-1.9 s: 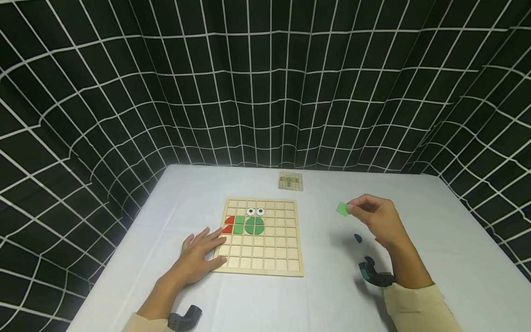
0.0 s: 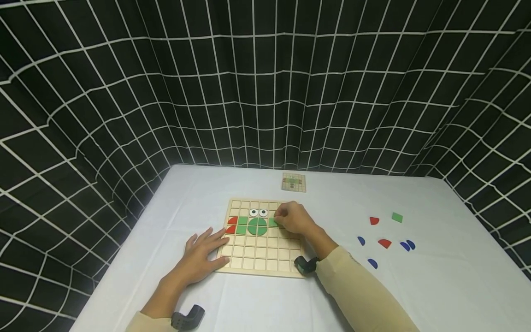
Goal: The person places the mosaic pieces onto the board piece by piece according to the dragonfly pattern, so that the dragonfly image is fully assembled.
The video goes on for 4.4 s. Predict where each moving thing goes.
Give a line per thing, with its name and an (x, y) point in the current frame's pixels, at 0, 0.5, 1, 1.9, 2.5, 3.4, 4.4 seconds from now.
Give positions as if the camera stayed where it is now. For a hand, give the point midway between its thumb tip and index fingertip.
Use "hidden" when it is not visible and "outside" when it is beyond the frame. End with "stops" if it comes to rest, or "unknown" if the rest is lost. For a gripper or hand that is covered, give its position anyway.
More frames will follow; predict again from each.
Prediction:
green square tile: (397, 217) (397, 217) (397, 217) (397, 217) (396, 217) (386, 209) (308, 214)
right hand: (280, 219) (301, 204) (352, 199) (407, 210) (407, 222) (396, 214) (317, 219)

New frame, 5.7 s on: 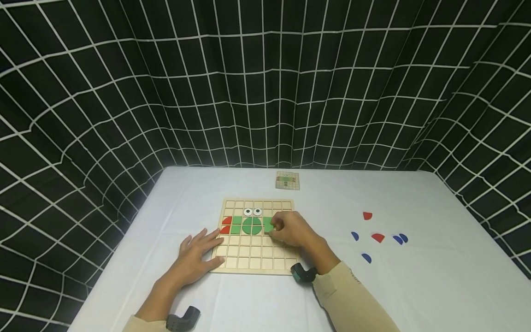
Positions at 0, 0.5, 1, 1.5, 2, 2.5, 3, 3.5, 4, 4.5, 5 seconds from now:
red quarter-circle tile: (368, 216) (368, 216) (368, 216) (368, 216) (368, 216) (366, 216) (362, 215) (364, 216) (361, 207) (335, 199) (304, 201)
right hand: (276, 231) (276, 228) (312, 200) (375, 185) (379, 205) (374, 216) (368, 212) (365, 220) (363, 207) (335, 200) (303, 201)

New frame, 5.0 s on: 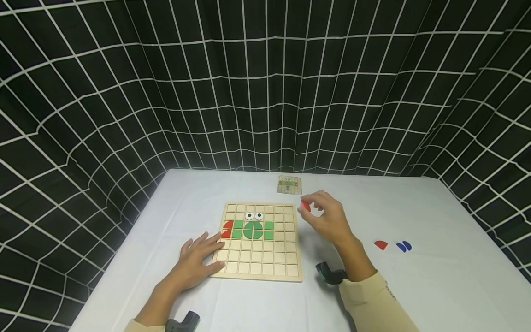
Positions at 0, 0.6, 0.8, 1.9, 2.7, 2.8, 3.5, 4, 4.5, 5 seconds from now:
red quarter-circle tile: (305, 207) (281, 211) (281, 216) (278, 226) stops
right hand: (305, 206) (282, 211) (281, 216) (285, 215) (342, 198) (355, 201) (390, 222) (385, 238) (381, 245) (382, 248)

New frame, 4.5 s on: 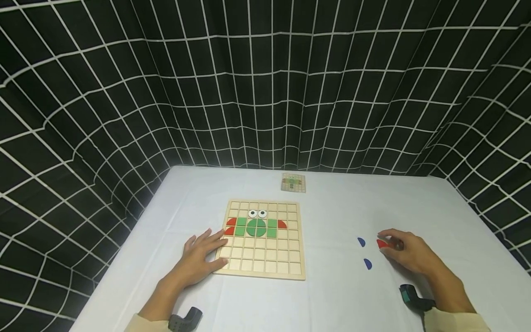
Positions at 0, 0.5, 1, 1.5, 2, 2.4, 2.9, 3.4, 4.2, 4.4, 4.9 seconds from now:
red quarter-circle tile: (382, 243) (384, 245) (372, 230) (327, 220) (294, 219) (284, 226) (283, 233) stops
right hand: (386, 245) (386, 248) (374, 230) (329, 222) (296, 219) (287, 227) (285, 233) (285, 232) (338, 211) (359, 214) (371, 229)

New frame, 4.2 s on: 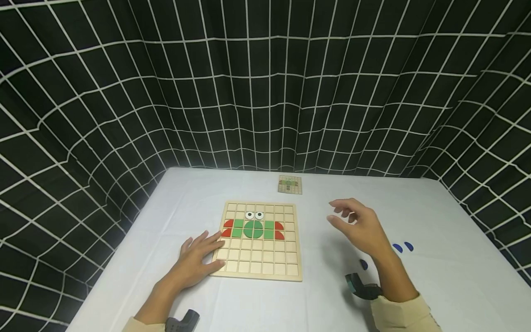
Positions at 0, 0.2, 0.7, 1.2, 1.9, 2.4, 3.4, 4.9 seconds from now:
blue semicircle tile: (358, 242) (358, 242) (358, 242) (358, 245) (358, 243) (359, 237) (295, 223) (250, 242)
right hand: (334, 212) (355, 215) (367, 229) (364, 242) (365, 247) (364, 240) (301, 227) (253, 245)

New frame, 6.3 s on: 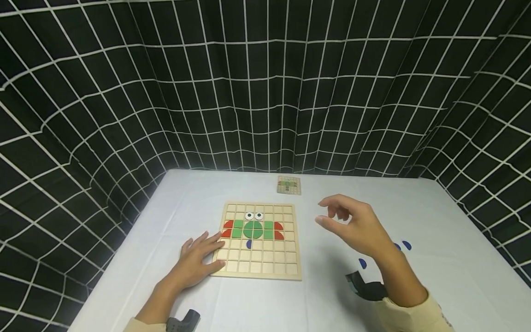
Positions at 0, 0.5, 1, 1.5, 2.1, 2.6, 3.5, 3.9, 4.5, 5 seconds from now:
blue semicircle tile: (363, 264) (363, 264) (363, 264) (363, 262) (363, 249) (334, 230) (266, 232) (259, 241) (255, 244) (254, 244)
right hand: (324, 213) (355, 236) (365, 260) (365, 266) (366, 252) (336, 235) (269, 233) (261, 244) stops

